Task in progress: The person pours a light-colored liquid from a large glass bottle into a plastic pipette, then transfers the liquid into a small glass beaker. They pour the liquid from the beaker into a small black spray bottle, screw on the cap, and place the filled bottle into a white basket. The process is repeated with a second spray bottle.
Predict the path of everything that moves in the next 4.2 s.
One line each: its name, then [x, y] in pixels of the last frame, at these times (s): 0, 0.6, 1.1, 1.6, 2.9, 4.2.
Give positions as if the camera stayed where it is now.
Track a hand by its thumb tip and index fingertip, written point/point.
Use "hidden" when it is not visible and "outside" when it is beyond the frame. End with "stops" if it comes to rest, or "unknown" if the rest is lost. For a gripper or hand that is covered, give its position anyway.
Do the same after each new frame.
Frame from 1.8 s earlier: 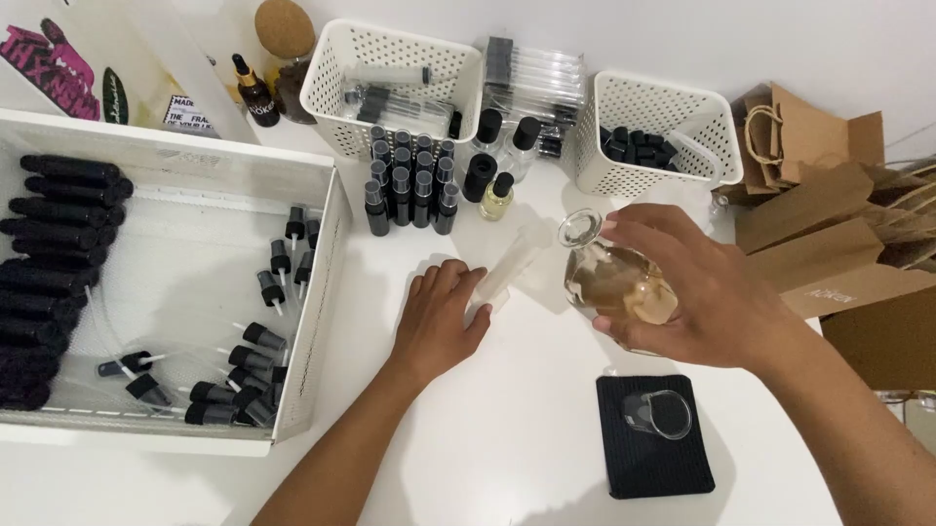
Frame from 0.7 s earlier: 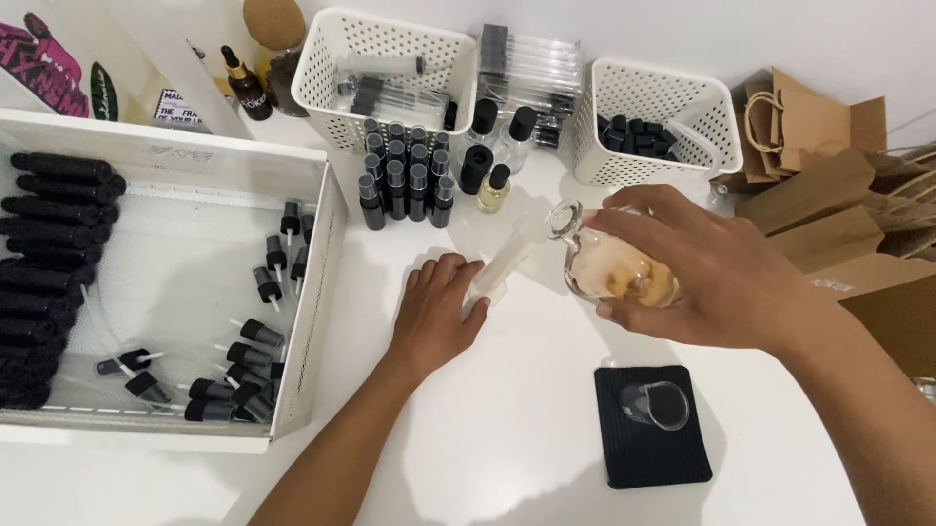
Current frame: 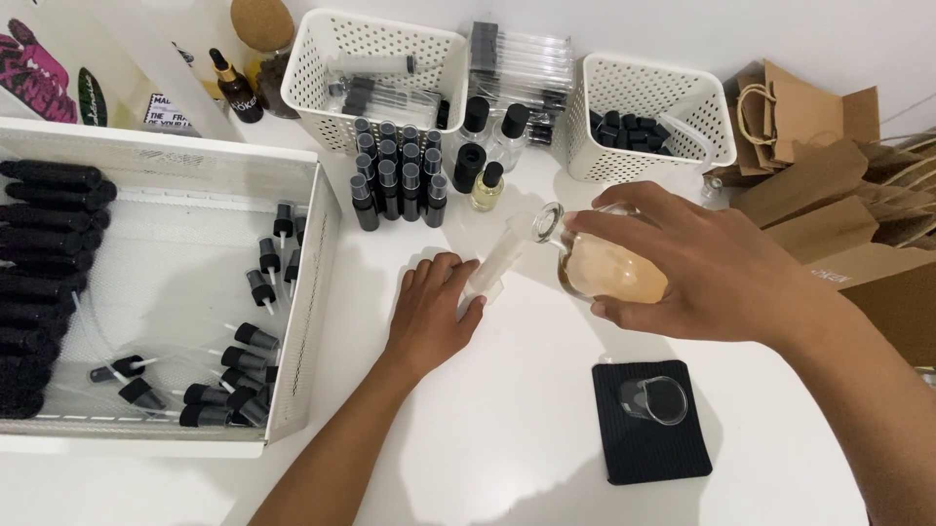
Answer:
right hand: [602, 309]/[574, 225] [604, 304]/[568, 220] [608, 303]/[566, 218] [612, 306]/[565, 217] [619, 305]/[560, 219] [620, 304]/[558, 216]

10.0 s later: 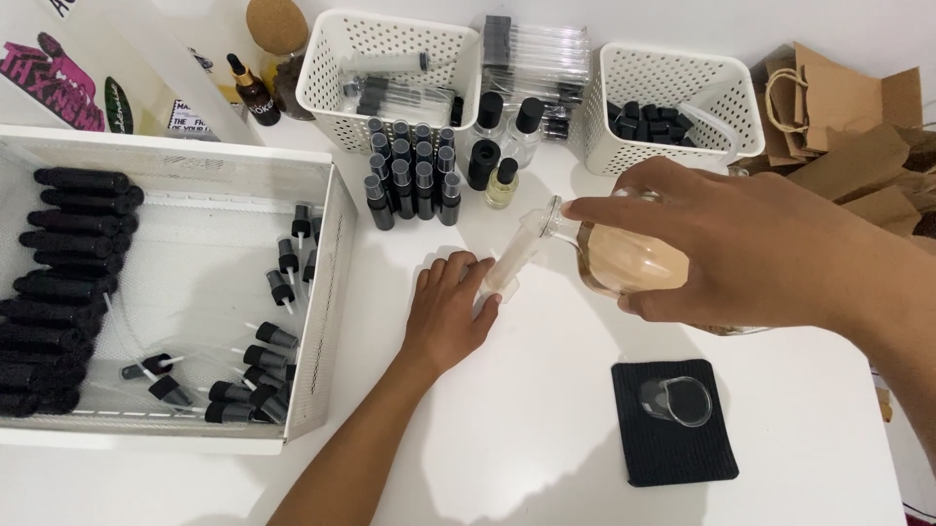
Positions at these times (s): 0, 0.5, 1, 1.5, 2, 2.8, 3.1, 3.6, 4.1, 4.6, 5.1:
clear glass bottle of amber liquid: [632, 256] [631, 256] [632, 257] [632, 257] [630, 257] [577, 246] [574, 219] [574, 189] stops
right hand: [643, 304]/[576, 212] [640, 304]/[576, 214] [640, 305]/[575, 213] [641, 305]/[576, 212] [641, 304]/[575, 213] [559, 287]/[589, 200] [557, 253]/[596, 174] [565, 220]/[626, 136] [734, 208]/[834, 172] [627, 227]/[733, 170] [637, 223]/[718, 176]

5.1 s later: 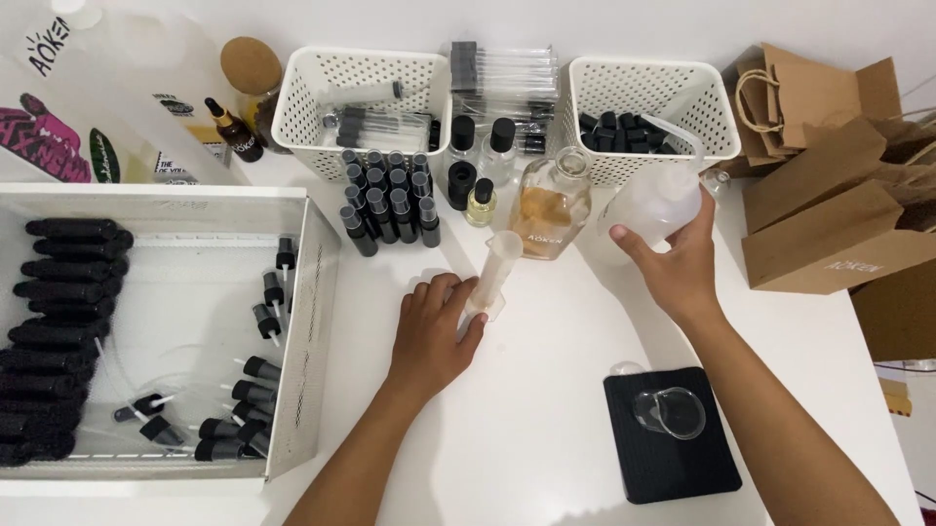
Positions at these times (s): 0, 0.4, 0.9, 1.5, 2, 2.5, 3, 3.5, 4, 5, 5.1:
white plastic squeeze wash bottle: [649, 209] [698, 247] [664, 292] stops
right hand: [614, 236]/[692, 184] [663, 288]/[740, 207] [649, 355]/[682, 237] stops

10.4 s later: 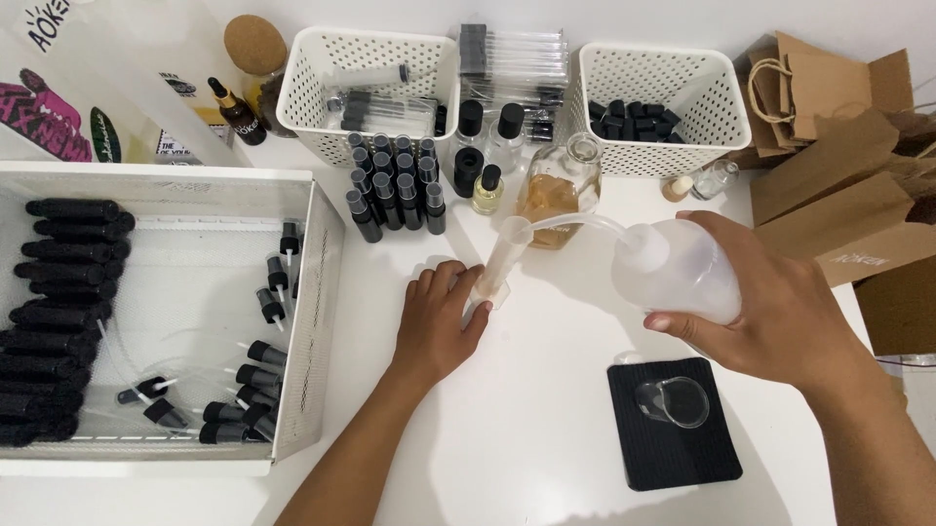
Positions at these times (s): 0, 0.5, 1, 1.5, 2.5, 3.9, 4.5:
white plastic squeeze wash bottle: [676, 272] [673, 270] [673, 272] [663, 282] [673, 234] stops
small glass beaker: [674, 400] [674, 400] [674, 400] [674, 400] [674, 400] [458, 341] [492, 362]
left hand: [484, 305]/[479, 270] [484, 306]/[479, 269] [484, 305]/[479, 270] [484, 305]/[479, 270] [443, 291]/[445, 274] [492, 352]/[446, 305] [509, 361]/[482, 332]
right hand: [657, 328]/[691, 218] [653, 326]/[684, 217] [652, 326]/[681, 219] [645, 326]/[690, 233] [671, 463]/[682, 359] [541, 310]/[507, 304] [518, 326]/[521, 298]

